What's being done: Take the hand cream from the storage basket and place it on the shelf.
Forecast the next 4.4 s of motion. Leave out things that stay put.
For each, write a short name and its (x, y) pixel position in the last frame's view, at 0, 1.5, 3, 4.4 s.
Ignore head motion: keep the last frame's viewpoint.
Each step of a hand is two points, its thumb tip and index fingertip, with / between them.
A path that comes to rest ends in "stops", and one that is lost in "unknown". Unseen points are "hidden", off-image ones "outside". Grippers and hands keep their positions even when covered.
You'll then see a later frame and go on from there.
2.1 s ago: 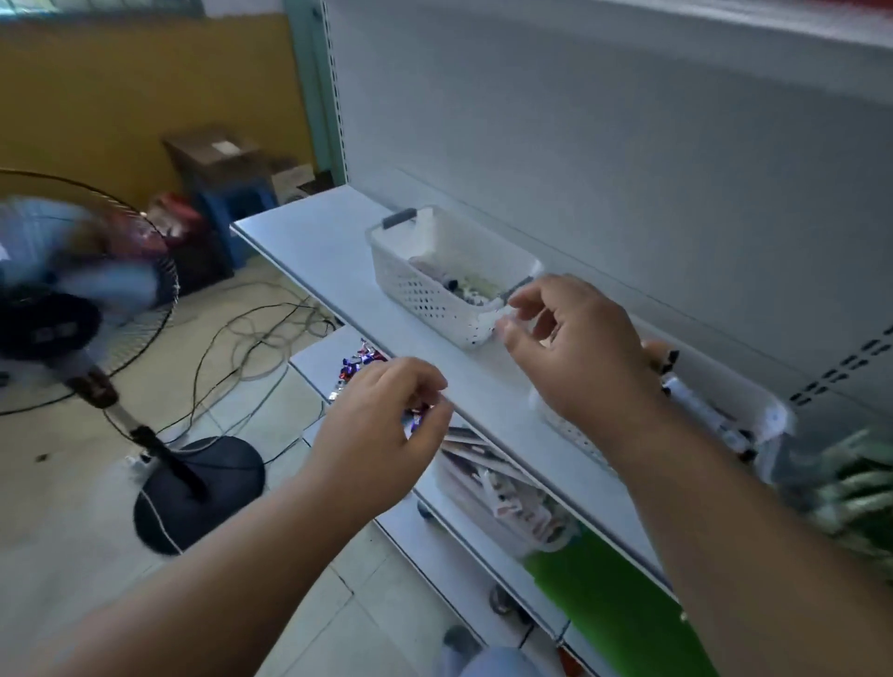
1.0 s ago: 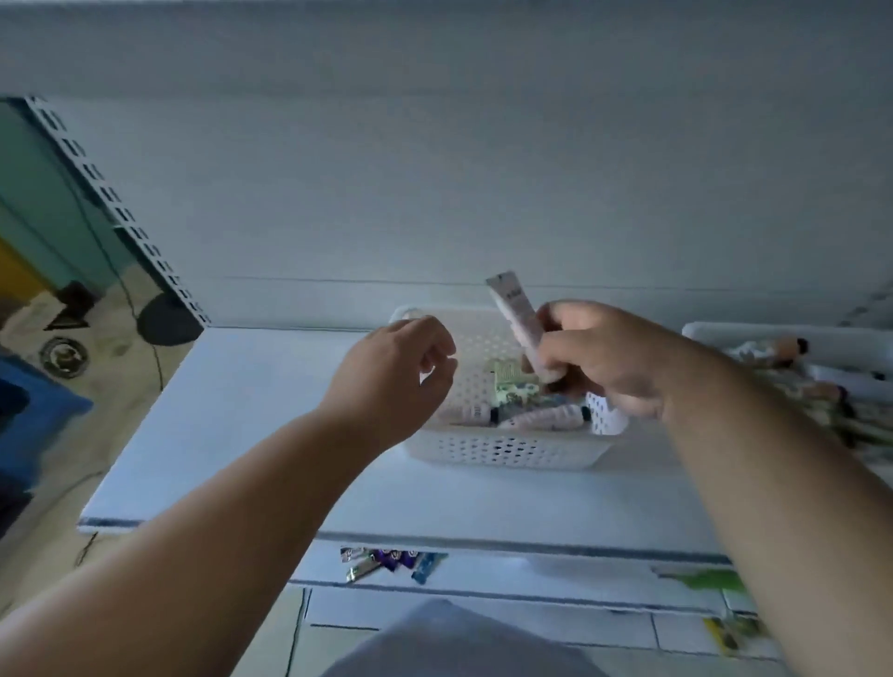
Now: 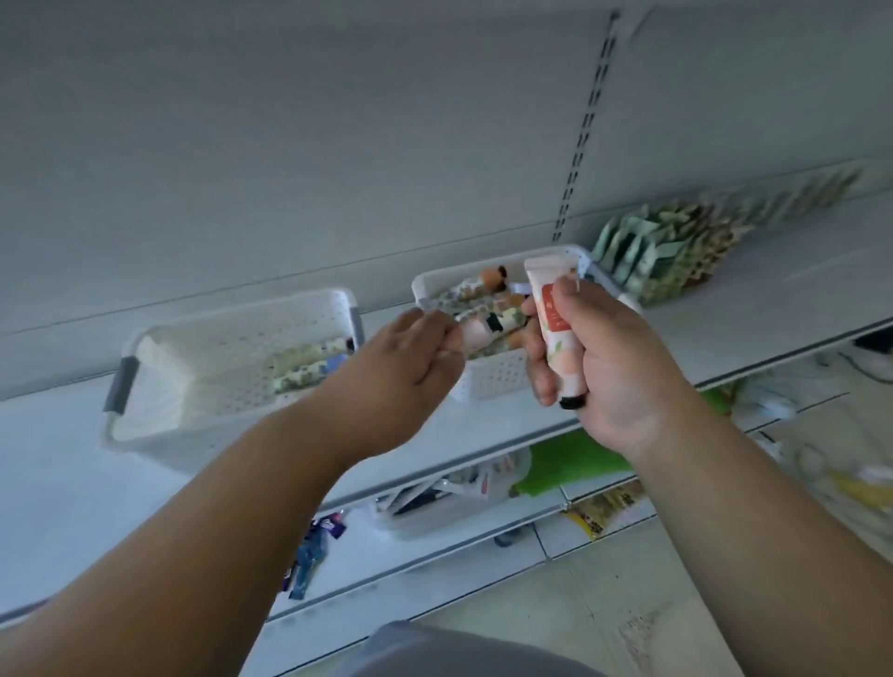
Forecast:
pink hand cream tube with red label: (560, 329) (758, 205) (773, 215) hidden
pink hand cream tube with red label: (474, 332) (797, 273) (769, 220) hidden
left hand: (460, 351)/(458, 344) (811, 266)/(807, 266) (756, 205)/(748, 216) (772, 262)/(757, 247)
right hand: (551, 279)/(528, 312) (754, 187)/(746, 192) (761, 289)/(749, 266) (803, 239)/(776, 217)

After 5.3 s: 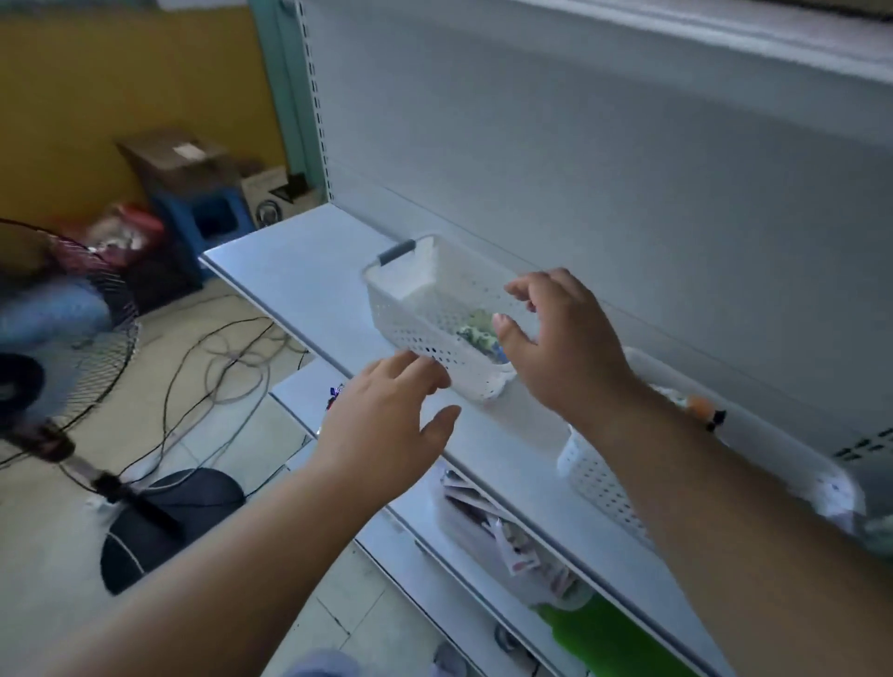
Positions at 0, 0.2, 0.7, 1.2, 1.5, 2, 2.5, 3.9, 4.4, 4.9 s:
pink hand cream tube with red label: hidden hidden (447, 332) (506, 275) (515, 295) (518, 307) (795, 559) outside outside outside
pink hand cream tube with red label: hidden hidden hidden hidden hidden (467, 334) (669, 483) outside outside outside
left hand: (456, 406)/(447, 384) (413, 356)/(407, 340) (406, 291)/(406, 279) (470, 337)/(466, 348) (475, 345)/(461, 354) (473, 315)/(471, 325) (648, 500)/(691, 476) outside outside outside
right hand: (501, 318)/(512, 291) (459, 316)/(462, 304) (459, 334)/(464, 335) (504, 286)/(517, 303) (512, 302)/(520, 323) (515, 317)/(515, 332) (783, 542)/(763, 541) outside outside outside

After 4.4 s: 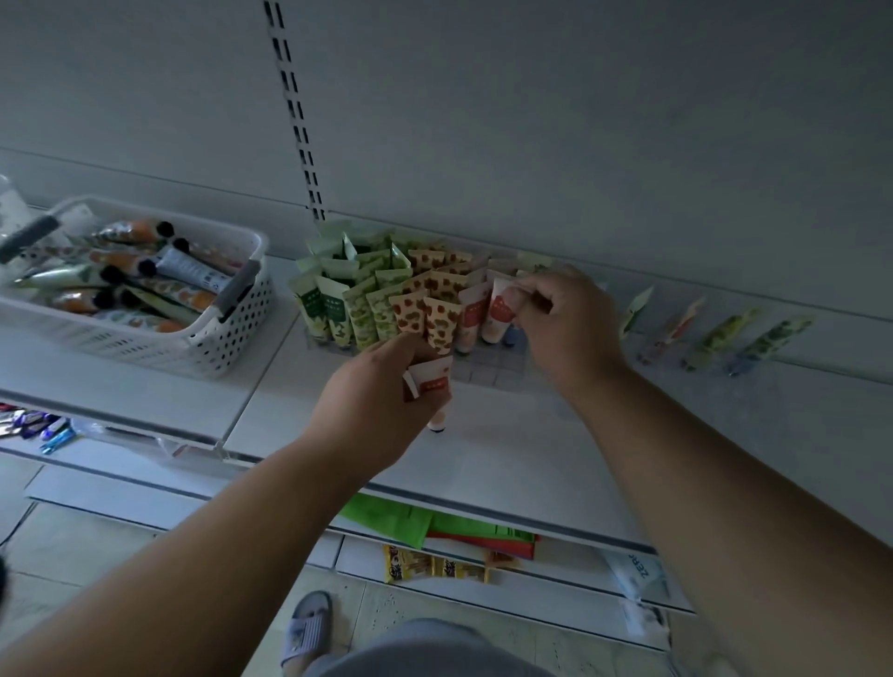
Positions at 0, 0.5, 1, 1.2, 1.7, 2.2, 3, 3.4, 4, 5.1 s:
pink hand cream tube with red label: (433, 387) (456, 382) (483, 326) (469, 340) hidden hidden hidden hidden hidden (462, 335)
green and blue floral hand cream tube: hidden hidden hidden hidden hidden hidden outside outside outside (126, 577)
pink hand cream tube with red label: hidden hidden hidden hidden hidden hidden hidden hidden outside (190, 497)
left hand: (445, 388)/(435, 363) (470, 382)/(439, 337) (449, 415)/(440, 392) (448, 418)/(437, 395) (336, 419)/(327, 399) outside outside outside outside (92, 531)/(152, 498)
right hand: (511, 286)/(508, 287) (460, 352)/(464, 348) (504, 305)/(503, 308) (486, 318)/(487, 323) (324, 319)/(340, 298) outside outside outside outside (150, 549)/(139, 535)

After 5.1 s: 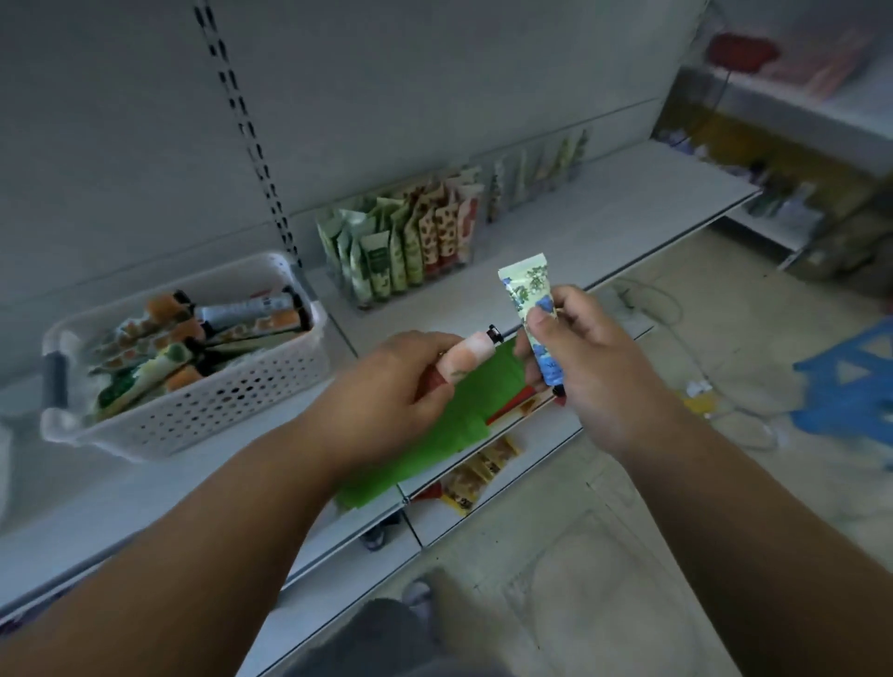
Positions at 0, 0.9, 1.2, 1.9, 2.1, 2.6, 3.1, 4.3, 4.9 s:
green and blue floral hand cream tube: (536, 321) (553, 167) (545, 177) (498, 178) (490, 195) hidden hidden hidden hidden
pink hand cream tube with red label: (460, 360) (474, 216) (475, 213) (477, 224) stops
left hand: (458, 381)/(472, 340) (482, 203)/(476, 195) (493, 208)/(481, 187) (531, 256)/(496, 248) (529, 257)/(496, 251) (508, 265)/(481, 265) (219, 523)/(170, 526) outside outside
right hand: (531, 307)/(520, 308) (543, 169)/(557, 175) (538, 180)/(532, 174) (499, 169)/(488, 157) (490, 190)/(479, 180) (490, 191)/(484, 170) (117, 434)/(94, 387) outside outside

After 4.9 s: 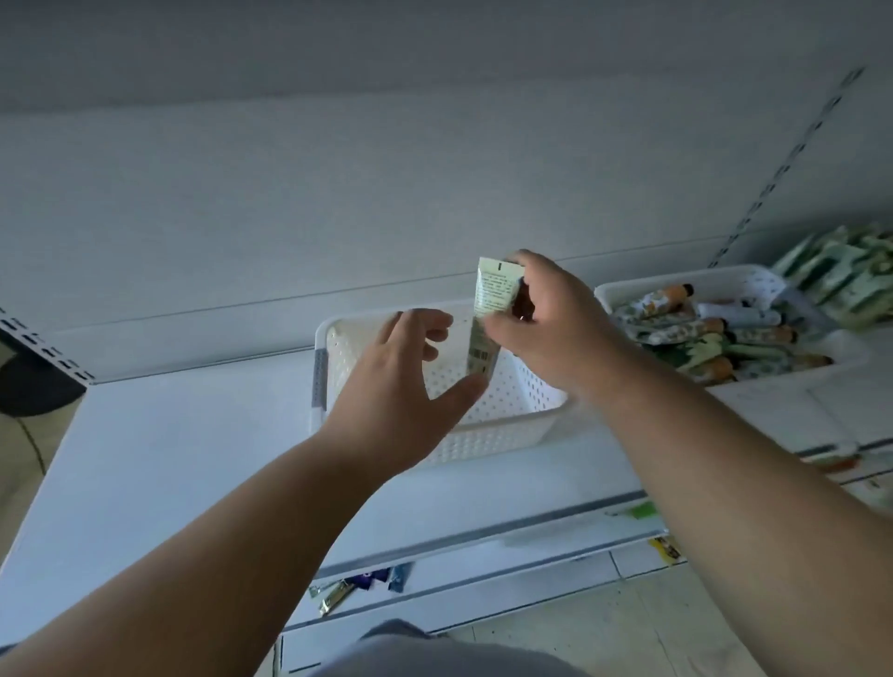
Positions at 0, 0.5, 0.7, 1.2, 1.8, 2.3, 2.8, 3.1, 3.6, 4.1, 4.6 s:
green and blue floral hand cream tube: (491, 315) outside outside outside outside outside stops
pale blue hand cream tube: (737, 315) (737, 315) (737, 315) (737, 315) (737, 315) (737, 315) (737, 315) (737, 315) (727, 313) (844, 292) outside
orange-patterned hand cream tube: hidden hidden hidden hidden hidden hidden hidden hidden hidden (692, 300) (871, 307)
left hand: (484, 378)/(453, 319) outside outside outside outside outside outside outside (777, 333)/(764, 313) (692, 325)/(675, 327) (860, 305)/(863, 292)
right hand: (484, 316)/(490, 288) outside outside outside outside outside outside outside (745, 307)/(732, 309) (820, 295)/(818, 300) outside

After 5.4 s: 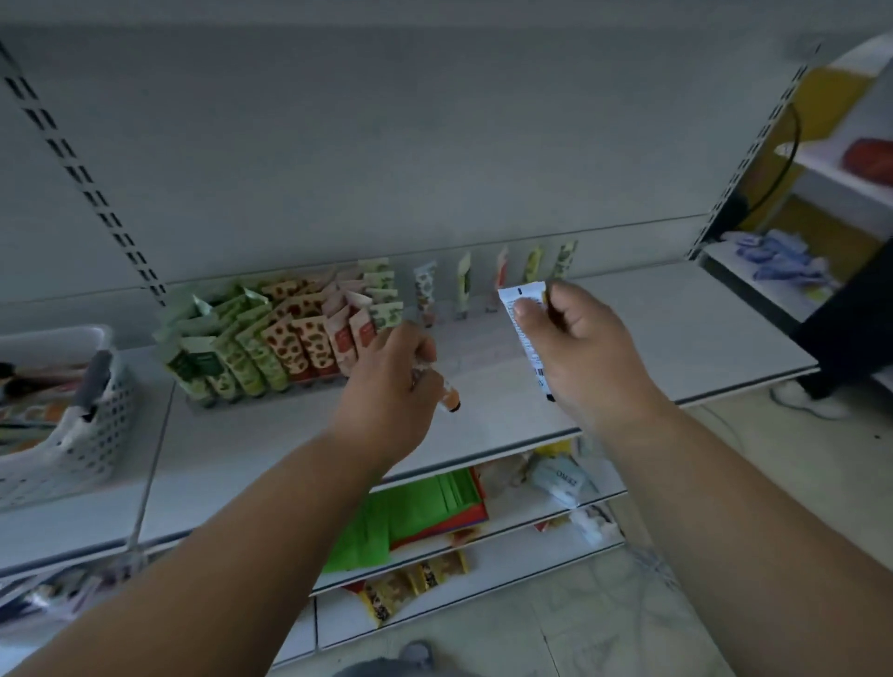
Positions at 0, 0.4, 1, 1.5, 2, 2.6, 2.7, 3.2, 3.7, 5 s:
pale blue hand cream tube: (533, 336) (495, 254) (468, 254) (471, 264) (471, 264) (471, 264) (471, 264) hidden hidden hidden
orange-patterned hand cream tube: (438, 388) (438, 345) (441, 348) (441, 348) (459, 316) (438, 303) (438, 304) hidden hidden hidden
left hand: (429, 371)/(431, 361) (435, 344)/(436, 309) (432, 347)/(436, 305) (431, 347)/(430, 322) (459, 340)/(440, 334) (456, 380)/(436, 369) (457, 380)/(437, 369) (327, 400)/(303, 393) outside outside
right hand: (519, 298)/(518, 321) (484, 243)/(487, 243) (446, 249)/(450, 246) (454, 259)/(449, 258) (462, 293)/(469, 292) (441, 277)/(447, 281) (441, 277)/(442, 275) (281, 324)/(279, 309) outside outside

